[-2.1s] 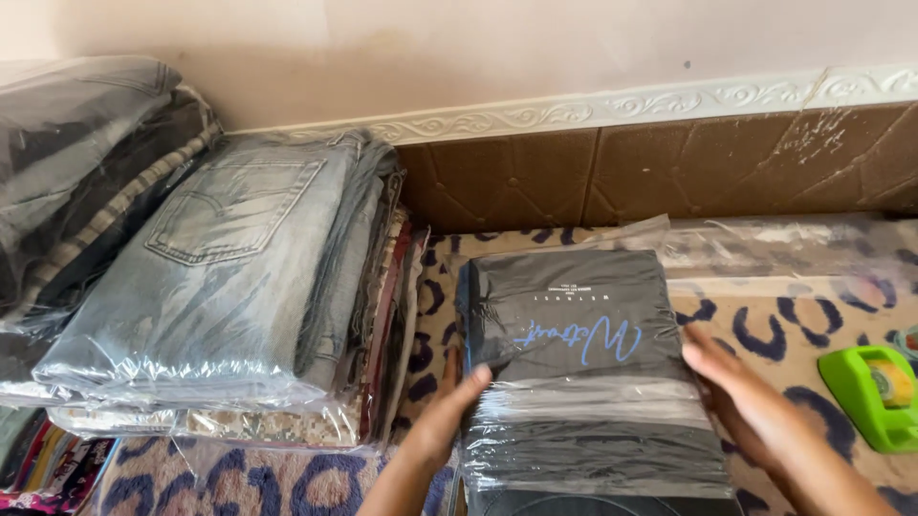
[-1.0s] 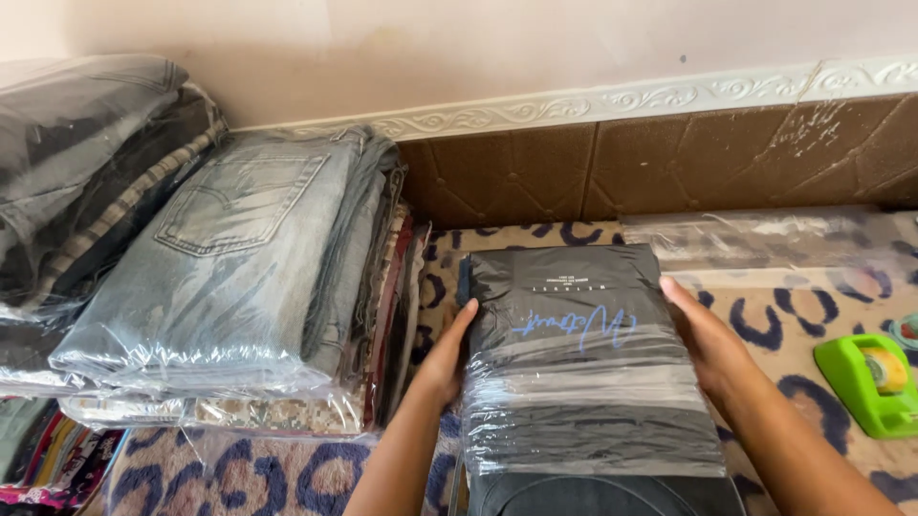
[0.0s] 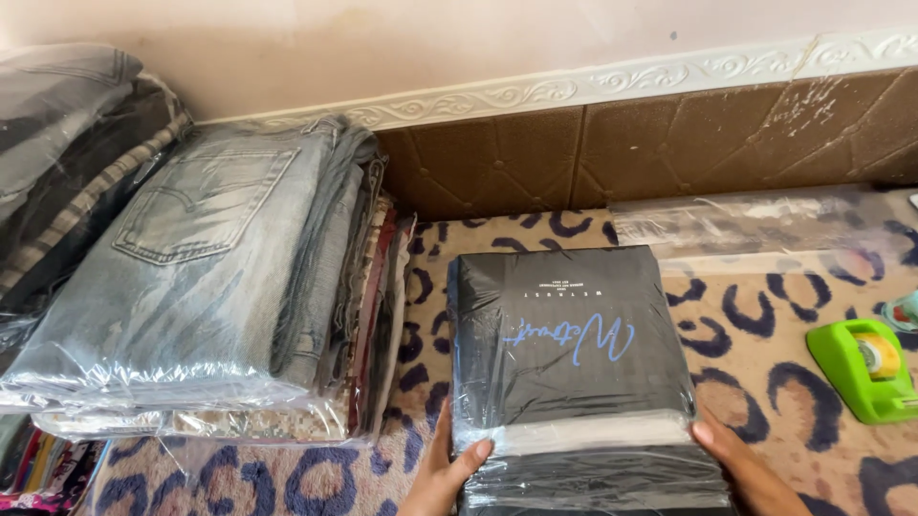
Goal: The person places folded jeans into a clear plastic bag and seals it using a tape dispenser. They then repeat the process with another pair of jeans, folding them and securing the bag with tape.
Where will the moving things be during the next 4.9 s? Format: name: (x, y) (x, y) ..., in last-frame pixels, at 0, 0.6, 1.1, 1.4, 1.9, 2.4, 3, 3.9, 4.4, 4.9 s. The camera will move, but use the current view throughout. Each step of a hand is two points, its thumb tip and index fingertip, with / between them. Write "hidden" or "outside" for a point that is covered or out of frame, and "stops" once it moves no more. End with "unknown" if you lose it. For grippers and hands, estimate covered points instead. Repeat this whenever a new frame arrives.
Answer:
stack of folded jeans and dark clothes: (574, 394) (576, 403) (581, 402) (578, 399) (581, 389) (569, 279) (569, 278) (575, 292) (577, 287) (573, 284)
clear plastic bag: (574, 384) (576, 396) (581, 398) (579, 392) (581, 382) (563, 250) (563, 254) (575, 274) stops
left hand: (488, 439)/(446, 399) (476, 495)/(466, 453) (495, 405)/(456, 348) (496, 475)/(469, 413) (497, 479)/(464, 418) (493, 308)/(454, 293) (524, 387)/(482, 337) (486, 368)/(483, 353) (471, 367)/(480, 366) (464, 355)/(465, 341)
right hand: (693, 423)/(657, 384) (734, 506)/(692, 458) (686, 387)/(645, 370) (696, 433)/(681, 394) (699, 438)/(683, 418) (667, 299)/(639, 302) (671, 359)/(672, 311) (699, 391)/(694, 381) (711, 375)/(709, 368) (704, 366)/(711, 376)

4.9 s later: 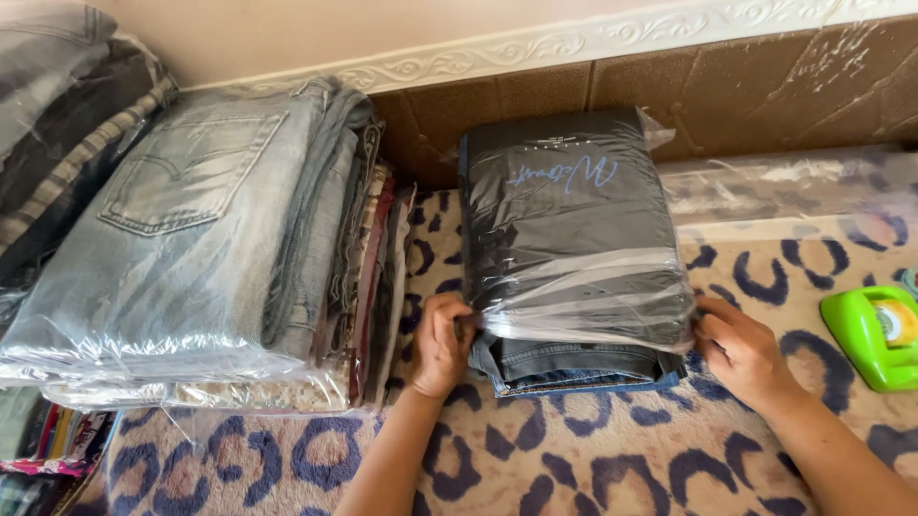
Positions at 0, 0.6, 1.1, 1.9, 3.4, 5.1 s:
stack of folded jeans and dark clothes: (571, 248) (582, 248) (580, 256) (585, 249) (522, 336) (522, 336)
clear plastic bag: (571, 234) (575, 232) (575, 232) (577, 225) (589, 348) (589, 348)
left hand: (462, 321)/(461, 307) (436, 349)/(466, 339) (463, 338)/(464, 345) (453, 359)/(459, 347) (435, 497)/(430, 455) (436, 411)/(491, 419)
right hand: (704, 331)/(711, 341) (688, 326)/(673, 298) (666, 314)/(661, 307) (673, 341)/(671, 347) outside/(818, 469) (736, 459)/(717, 397)

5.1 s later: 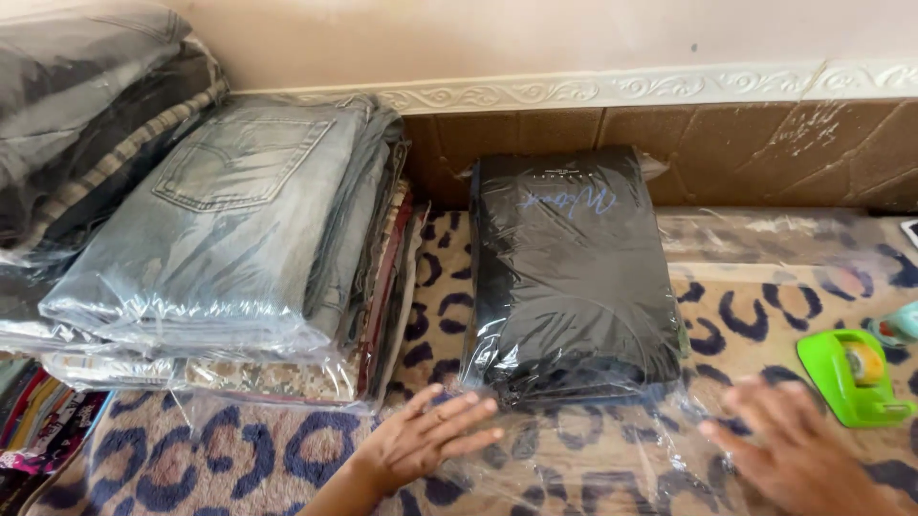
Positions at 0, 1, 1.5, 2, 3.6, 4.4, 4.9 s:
stack of folded jeans and dark clothes: (574, 275) (667, 445) (653, 409) (708, 507) (670, 387) outside (607, 441)
clear plastic bag: (578, 322) (672, 278) (672, 269) (680, 313) (717, 237) (678, 357) (606, 312)
left hand: (441, 422)/(497, 430) outside/(434, 11) (314, 16)/(459, 65) outside outside (642, 355)/(642, 335) (539, 341)/(562, 371)
right hand: (728, 487)/(712, 424) outside outside unknown

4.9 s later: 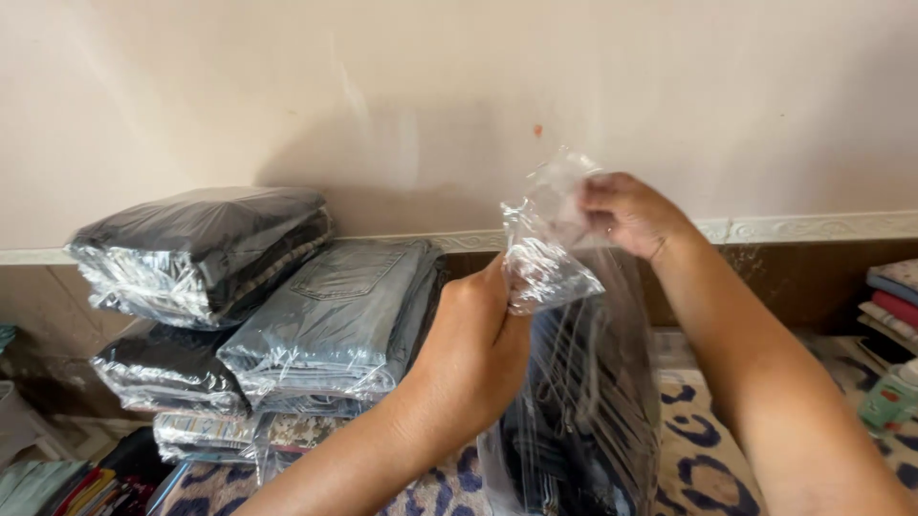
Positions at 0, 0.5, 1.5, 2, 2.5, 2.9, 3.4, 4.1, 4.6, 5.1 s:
stack of folded jeans and dark clothes: (577, 416) (583, 398) (583, 297) (589, 361) (595, 416) (583, 363) stops
clear plastic bag: (574, 344) (594, 322) (590, 284) (592, 357) (593, 415) (581, 369) (584, 391) (589, 403) stops
left hand: (514, 291)/(524, 305) (432, 214)/(475, 209) (464, 208)/(492, 232) unknown
right hand: (582, 202)/(594, 205) (744, 196)/(736, 195) (805, 232)/(795, 242) unknown

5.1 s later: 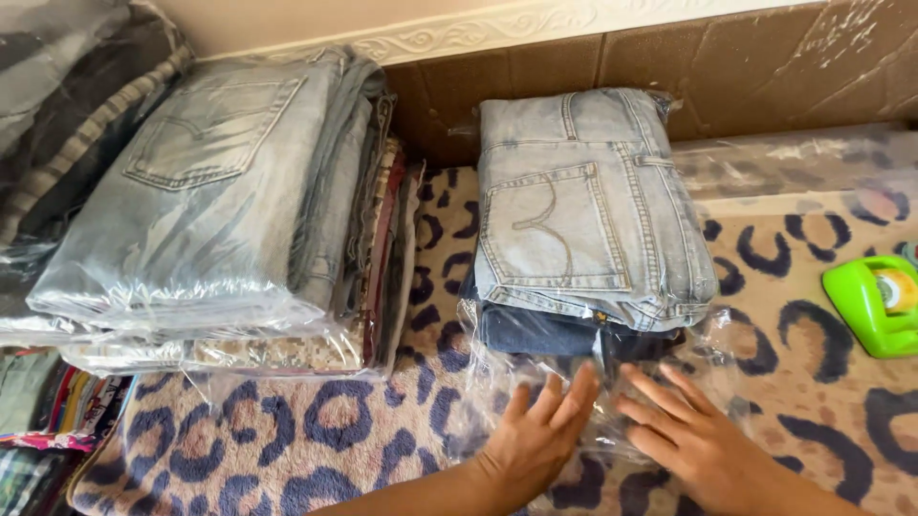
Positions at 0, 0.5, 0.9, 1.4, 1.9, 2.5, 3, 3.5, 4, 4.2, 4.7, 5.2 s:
clear plastic bag: (592, 268) (593, 250) (594, 252) (596, 250) (596, 244) (593, 244) (588, 240) (594, 232) (598, 234) (591, 236) (592, 229) (592, 237)
left hand: (581, 438)/(594, 381) (575, 357)/(584, 379) (582, 344)/(587, 386) (584, 356)/(593, 388) (564, 373)/(603, 362) (584, 335)/(579, 367) (440, 324)/(459, 314) (580, 350)/(590, 341) (581, 348)/(574, 350) (577, 325)/(568, 349) (581, 318)/(563, 348) (469, 325)/(503, 285)
right hand: (654, 442)/(635, 436) (708, 345)/(692, 357) (597, 411)/(594, 364) (620, 366)/(613, 360) (636, 372)/(626, 353) (592, 377)/(591, 336) (610, 346)/(606, 340) (620, 351)/(614, 344) (625, 353)/(627, 343) (711, 333)/(707, 328) (592, 344)/(599, 319) (599, 331)/(602, 331)

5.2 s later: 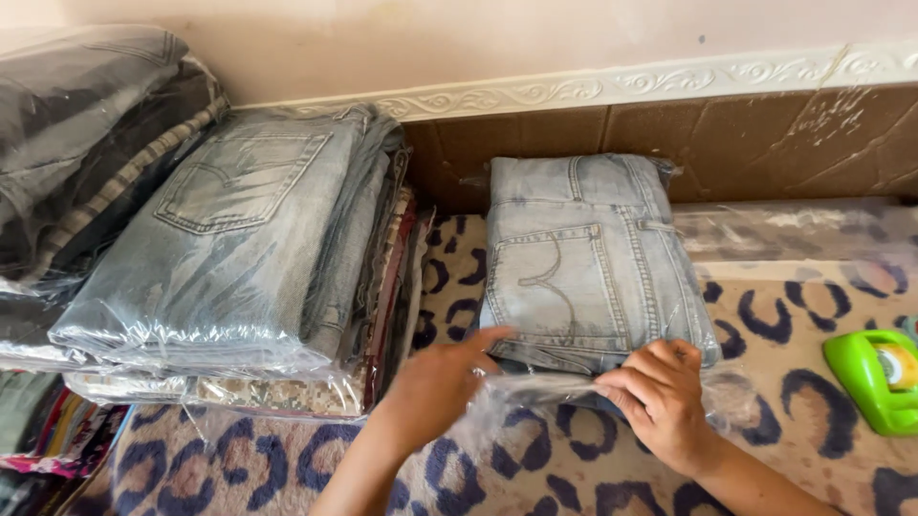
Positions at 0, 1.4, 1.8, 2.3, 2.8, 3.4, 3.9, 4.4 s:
clear plastic bag: (594, 290) (593, 282) (597, 277) (593, 276) (587, 276) (588, 273) stops
left hand: (471, 369)/(506, 331) (481, 357)/(469, 381) (588, 372)/(586, 342) (581, 360)/(586, 337) (583, 348)/(567, 358) (576, 348)/(559, 360) stops
right hand: (599, 383)/(602, 383) (599, 367)/(623, 381) (601, 366)/(624, 382) (601, 370)/(611, 362) (628, 385)/(650, 368) outside outside outside

